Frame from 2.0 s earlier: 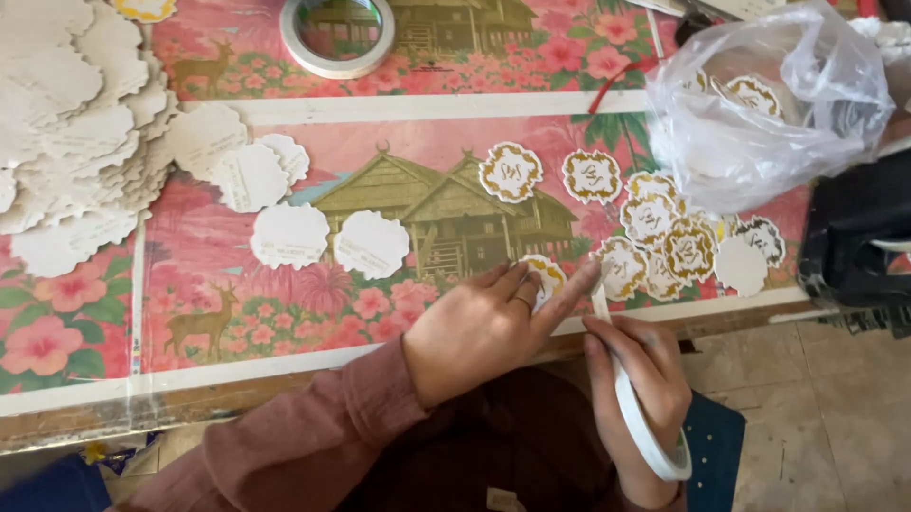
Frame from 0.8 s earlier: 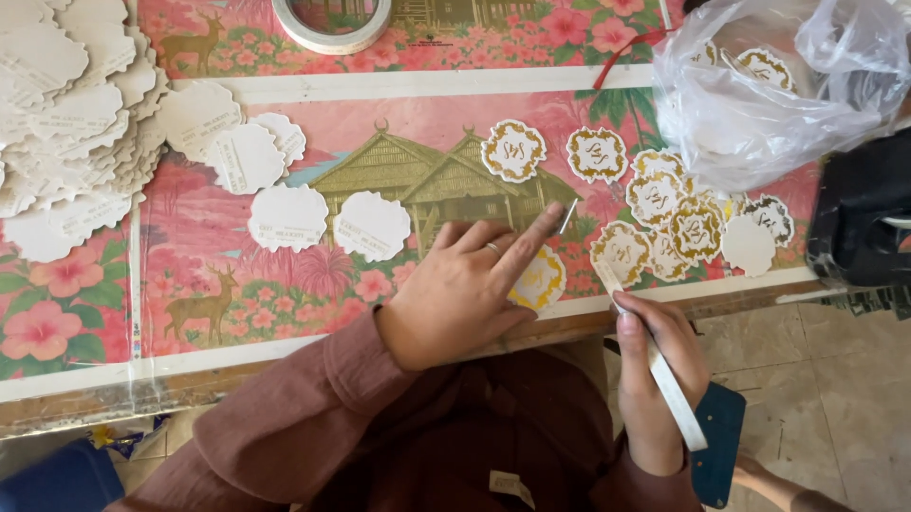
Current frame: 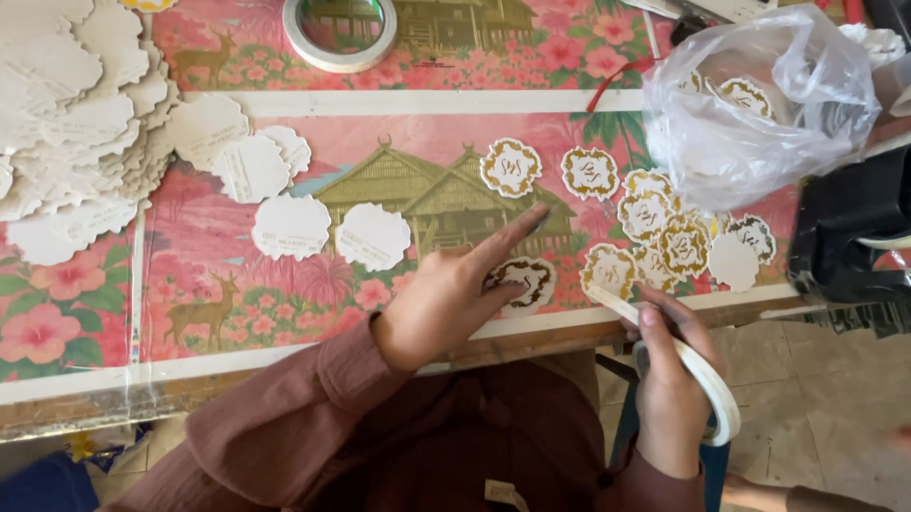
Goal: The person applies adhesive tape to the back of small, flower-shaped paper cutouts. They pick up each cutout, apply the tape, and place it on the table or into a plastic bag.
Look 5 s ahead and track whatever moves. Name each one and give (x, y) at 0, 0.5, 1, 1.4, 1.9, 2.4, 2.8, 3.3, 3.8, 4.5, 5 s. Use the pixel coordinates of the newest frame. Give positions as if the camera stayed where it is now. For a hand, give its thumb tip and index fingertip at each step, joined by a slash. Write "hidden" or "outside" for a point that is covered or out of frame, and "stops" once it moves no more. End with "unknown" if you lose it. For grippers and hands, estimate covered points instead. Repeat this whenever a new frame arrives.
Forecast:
white adhesive tape roll: (703, 387) (704, 382) (717, 424) (672, 394) (648, 406) (629, 416) (598, 415) (577, 510) (630, 410) (662, 399) (634, 406)
small metal blade: (539, 220) (518, 214) (508, 254) (500, 287) (489, 327) (463, 329) (480, 346) (494, 337) hidden hidden (497, 178)
flower-shaped paper cutout: (521, 283) (503, 230) (480, 213) (480, 213) (480, 213) (480, 213) (480, 213) (480, 213) (480, 213) (480, 213) (489, 223)
flower-shaped paper cutout: (608, 273) (608, 273) (606, 269) (604, 287) (454, 362) (425, 348) (451, 330) (460, 322) (349, 264) hidden hidden
left hand: (517, 290)/(539, 207) (492, 237)/(515, 174) (609, 252)/(629, 205) (573, 291)/(587, 201) (446, 361)/(491, 315) (429, 367)/(451, 322) (432, 372)/(471, 340) (465, 367)/(494, 329) (349, 267)/(383, 256) (317, 208)/(350, 139) (493, 254)/(496, 170)
right hand: (648, 310)/(646, 289) (635, 304)/(627, 279) (663, 339)/(654, 315) (617, 308)/(628, 304) (574, 334)/(573, 300) (544, 347)/(542, 315) (507, 350)/(509, 309) (490, 431)/(484, 424) (566, 323)/(576, 300) (622, 311)/(627, 298) (586, 325)/(587, 307)

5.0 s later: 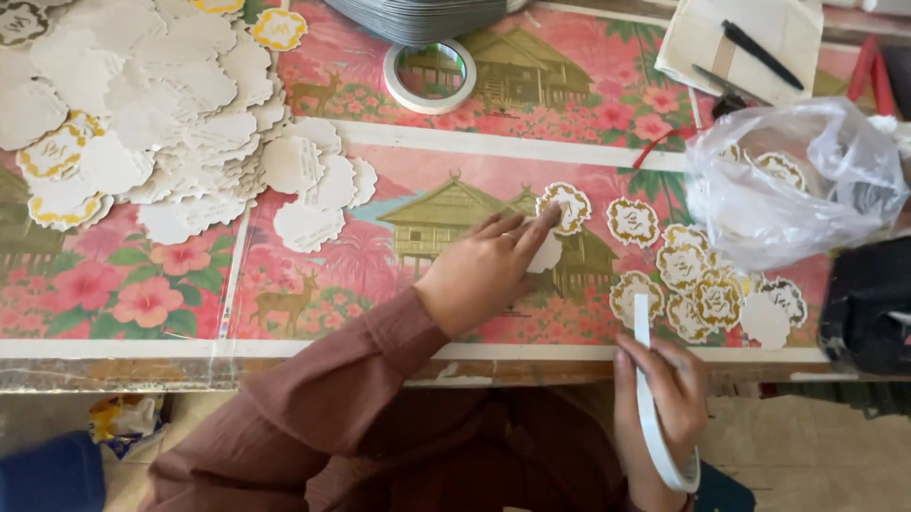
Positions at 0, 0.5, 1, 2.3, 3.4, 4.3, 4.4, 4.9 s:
white adhesive tape roll: (665, 434) (668, 431) (690, 437) hidden (718, 380) (629, 419) (631, 416) (608, 416)
small metal blade: (551, 212) (480, 151) (516, 196) hidden (665, 190) (521, 249) (518, 244) (482, 265)
flower-shaped paper cutout: (541, 250) (522, 245) (525, 295) (640, 326) stops
flower-shaped paper cutout: (632, 222) (632, 222) (632, 222) (641, 227) (640, 276) (534, 321) (528, 318) (511, 326)
left hand: (538, 280)/(554, 205) (486, 233)/(484, 141) (504, 274)/(523, 194) (634, 239)/(665, 181) (640, 255)/(673, 197) (506, 321)/(528, 242) (504, 319)/(525, 239) (471, 309)/(487, 264)
right hand: (622, 353)/(624, 336) (634, 364)/(636, 338) (653, 355)/(655, 341) unknown

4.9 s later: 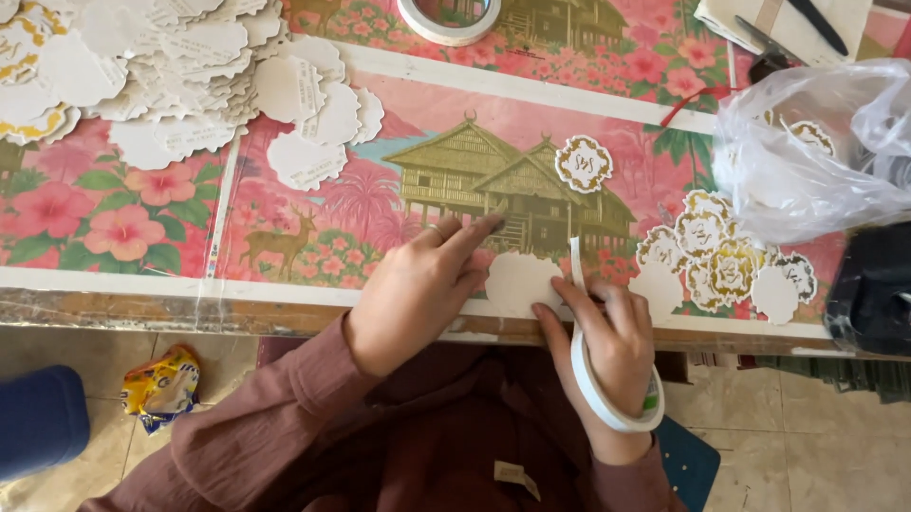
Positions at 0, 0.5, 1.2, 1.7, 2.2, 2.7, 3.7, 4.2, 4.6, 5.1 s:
white adhesive tape roll: (615, 381) (660, 365) (644, 363) (646, 424) (671, 415) (628, 400) (645, 386) (632, 361) (671, 374) (682, 442)
small metal blade: (498, 218) (538, 272) (566, 305) (555, 300) (571, 282) (575, 276) (417, 145) (528, 276) (539, 306) (546, 348)
flower-shaped paper cutout: (521, 284) (526, 284) (529, 281) (529, 280) (539, 311) (540, 307) (380, 149) (348, 111) stops
flower-shaped paper cutout: hidden hidden hidden hidden hidden hidden (518, 289) (518, 290) (521, 289) (523, 342)
left hand: (482, 264)/(504, 216) (488, 315)/(533, 266) (484, 327)/(554, 291) (545, 353)/(556, 295) (522, 314)/(558, 276) (529, 302)/(567, 272) (394, 208)/(412, 153) (471, 311)/(523, 274) (506, 332)/(539, 299) (500, 343)/(539, 322)
right hand: (540, 304)/(556, 282) (574, 309)/(567, 268) (565, 307)/(557, 271) (580, 339)/(587, 316) (619, 338)/(625, 321) (569, 327)/(586, 298) (585, 309)/(593, 286) (551, 306)/(548, 276) (591, 316)/(605, 285) (632, 365)/(646, 348)

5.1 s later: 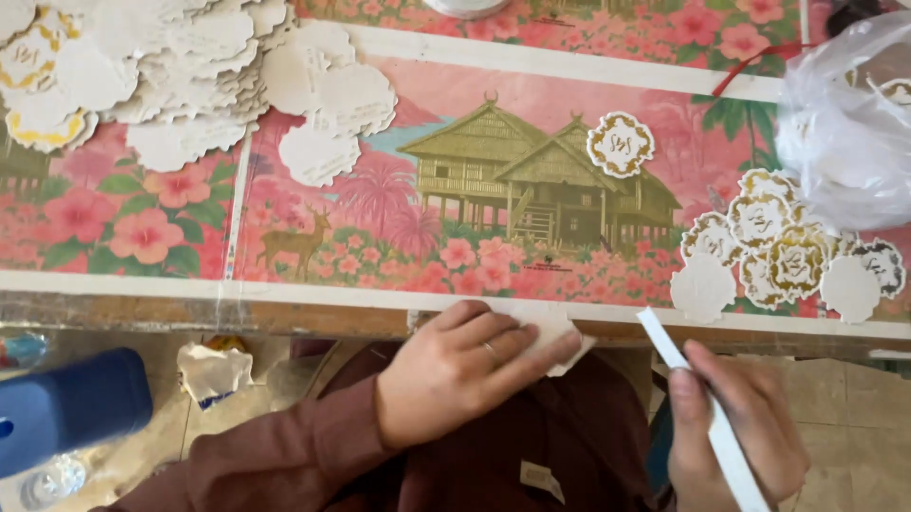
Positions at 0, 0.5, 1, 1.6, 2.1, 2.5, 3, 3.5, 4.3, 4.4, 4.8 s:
white adhesive tape roll: (735, 458) (721, 430) (718, 364) (737, 372) (734, 330) (694, 336) (717, 329) (685, 347) (704, 342) (708, 342) (715, 339)
small metal blade: (576, 351) (504, 216) (656, 117) (667, 112) (639, 117) (595, 119) (626, 133) (621, 146) (625, 149) (647, 155) (659, 155)
flower-shaped paper cutout: (552, 341) (508, 288) (358, 95) stops
flower-shaped paper cutout: (619, 144) (619, 144) (619, 144) (608, 186) (630, 233) (626, 206) (633, 226) (630, 224) (633, 228) (651, 224) (652, 230)
left hand: (526, 345)/(569, 324) (494, 286)/(490, 209) (574, 165)/(656, 97) (586, 218)/(674, 99) (635, 214)/(643, 115) (628, 156)/(601, 121) (617, 207)/(620, 134) (614, 189)/(614, 148) (620, 188)/(621, 149) (634, 179)/(647, 153) (635, 201)/(668, 154)
right hand: (676, 369)/(693, 350) (659, 350)/(672, 324) (666, 286)/(672, 258) (695, 284)/(696, 265) (657, 248)/(655, 245) (654, 240)/(660, 238) (670, 238)/(690, 223) (640, 253)/(652, 256) (670, 252)/(676, 242) (675, 249)/(686, 255) (672, 250)/(696, 242)

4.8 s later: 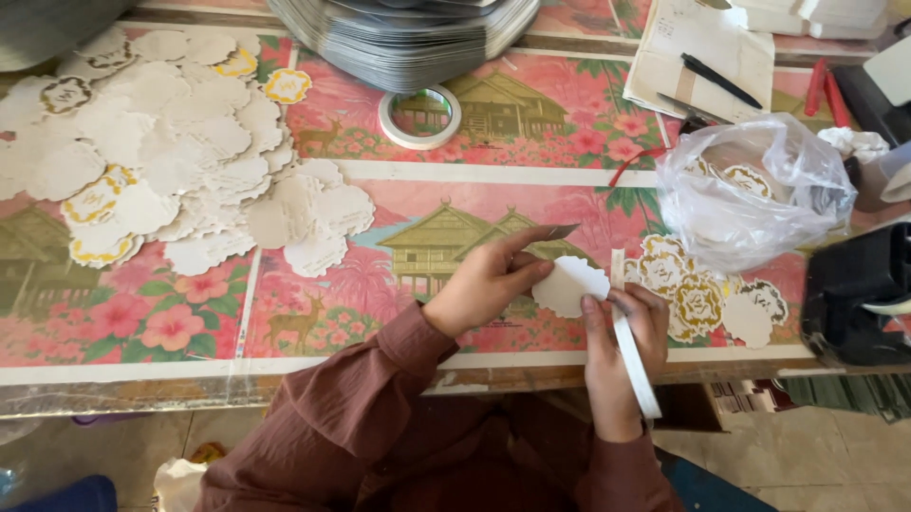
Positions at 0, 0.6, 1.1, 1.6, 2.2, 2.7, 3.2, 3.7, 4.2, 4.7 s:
white adhesive tape roll: (635, 367) (633, 364) hidden hidden (648, 348) (643, 357) (644, 368) (690, 396) (643, 362) (641, 365)
small metal blade: (562, 232) (563, 238) hidden hidden (562, 236) (515, 190) (590, 262) (528, 269) (532, 339) (533, 349)
flower-shaped paper cutout: (571, 286) (560, 289) hidden hidden (564, 289) (569, 284) (565, 305) (523, 332) (492, 339) (499, 336)
flower-shaped paper cutout: hidden hidden hidden hidden (533, 310) (513, 274) (495, 276) stops
flower-shaped paper cutout: hidden hidden hidden hidden hidden (493, 289) (472, 284) stops
left hand: (551, 265)/(569, 230) (550, 271)/(570, 239) (602, 254)/(600, 252) (584, 248)/(593, 206) (556, 275)/(563, 235) (509, 249)/(513, 189) (544, 305)/(579, 258) (519, 335)/(531, 261) (491, 371)/(520, 333) (500, 377)/(530, 339)
right hand: (589, 300)/(607, 293) (585, 304)/(592, 304) (467, 254)/(482, 247) unknown

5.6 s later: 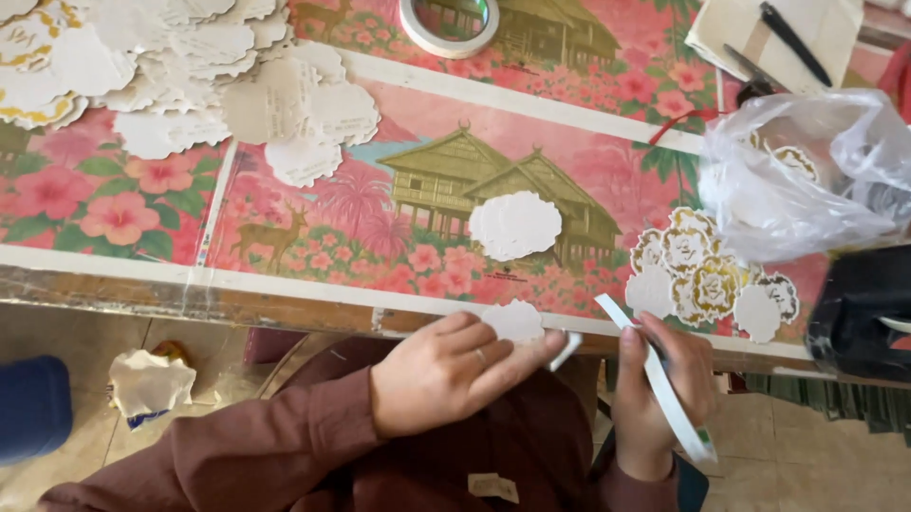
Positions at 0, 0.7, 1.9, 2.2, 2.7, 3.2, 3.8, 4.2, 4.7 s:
white adhesive tape roll: (678, 405) (637, 380) (631, 378) (631, 380) (642, 378) (653, 406) (597, 368) (644, 371) (626, 428)
small metal blade: (564, 350) (511, 139) (527, 127) (546, 162) (540, 185) (512, 286) (504, 320) (518, 320) (518, 314)
flower-shaped paper cutout: (512, 326) (315, 116) stops
flower-shaped paper cutout: (525, 223) (525, 223) (524, 177) (488, 178) (522, 282) (473, 328) (484, 299) (489, 297) (502, 294)
left hand: (514, 354)/(555, 331) (433, 167)/(503, 119) (515, 165)/(530, 133) (506, 191)/(504, 182) (529, 236)/(549, 186) (470, 340)/(502, 272) (465, 344)/(495, 312) (485, 351)/(512, 314) (498, 350)/(520, 311)
right hand: (632, 334)/(649, 319) (596, 304)/(603, 294) (597, 298)/(594, 289) (599, 299)/(598, 292) (615, 317)/(641, 301) (603, 329)/(619, 305) (524, 317)/(530, 281) (575, 309)/(593, 290) (558, 360)/(576, 345)

